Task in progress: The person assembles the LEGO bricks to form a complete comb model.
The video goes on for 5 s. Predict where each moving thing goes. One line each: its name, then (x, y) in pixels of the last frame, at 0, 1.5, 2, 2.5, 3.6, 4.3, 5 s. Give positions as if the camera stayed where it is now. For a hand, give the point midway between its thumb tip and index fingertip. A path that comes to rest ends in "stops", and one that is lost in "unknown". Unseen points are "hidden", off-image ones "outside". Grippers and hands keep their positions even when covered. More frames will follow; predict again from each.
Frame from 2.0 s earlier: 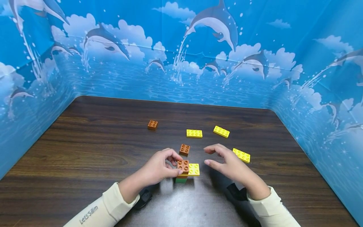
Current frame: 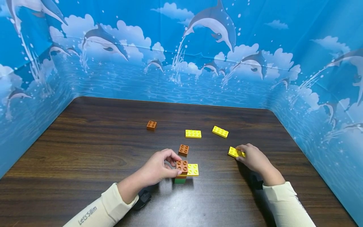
yellow 2x4 LEGO plate: (237, 153) (202, 154) (193, 160) (190, 164) stops
right hand: (232, 154) (196, 156) (186, 161) (183, 165) stops

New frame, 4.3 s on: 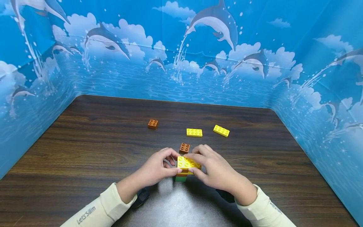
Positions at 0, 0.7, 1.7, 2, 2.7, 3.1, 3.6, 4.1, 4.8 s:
left hand: (177, 165) (178, 165) (177, 166) (177, 165) (161, 141) (152, 126) (146, 119) (145, 120) (148, 122)

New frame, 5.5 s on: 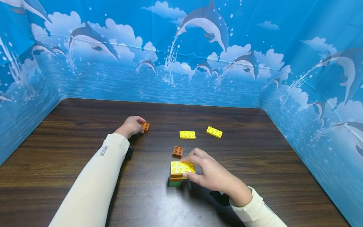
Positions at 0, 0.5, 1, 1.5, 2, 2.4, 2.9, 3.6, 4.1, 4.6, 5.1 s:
brown 2x2 LEGO brick: (145, 127) (148, 126) (152, 123) (157, 125) (162, 134) (166, 144) (173, 154) (175, 164) stops
left hand: (140, 127) (143, 126) (147, 124) (152, 126) (157, 135) (162, 144) (167, 155) (171, 164) (172, 166) stops

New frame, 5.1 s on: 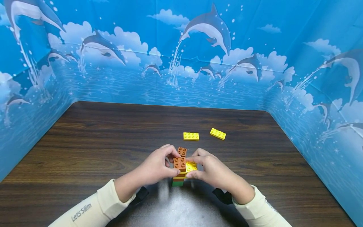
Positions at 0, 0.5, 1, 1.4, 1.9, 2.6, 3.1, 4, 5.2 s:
right hand: (182, 169) (180, 168) (178, 165) (178, 165) (178, 166) (183, 150) (186, 141) (185, 135) (185, 132)

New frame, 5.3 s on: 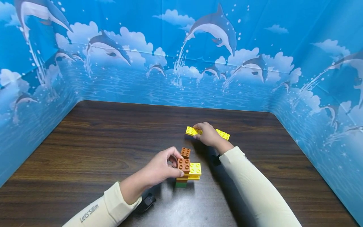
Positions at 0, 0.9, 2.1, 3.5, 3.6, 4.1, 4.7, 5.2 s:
yellow 2x4 LEGO plate: (194, 132) (193, 135) (196, 156) (191, 162) stops
right hand: (189, 132) (188, 136) (190, 158) (185, 164) stops

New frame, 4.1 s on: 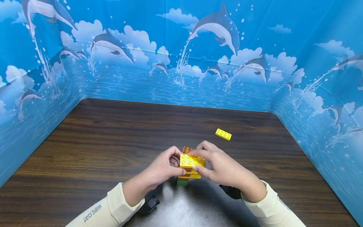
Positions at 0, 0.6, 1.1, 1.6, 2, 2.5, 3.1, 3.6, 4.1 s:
left hand: (180, 166) (180, 163) (179, 161) (179, 161) (179, 161) (179, 162) (174, 151) (178, 146) (186, 150)

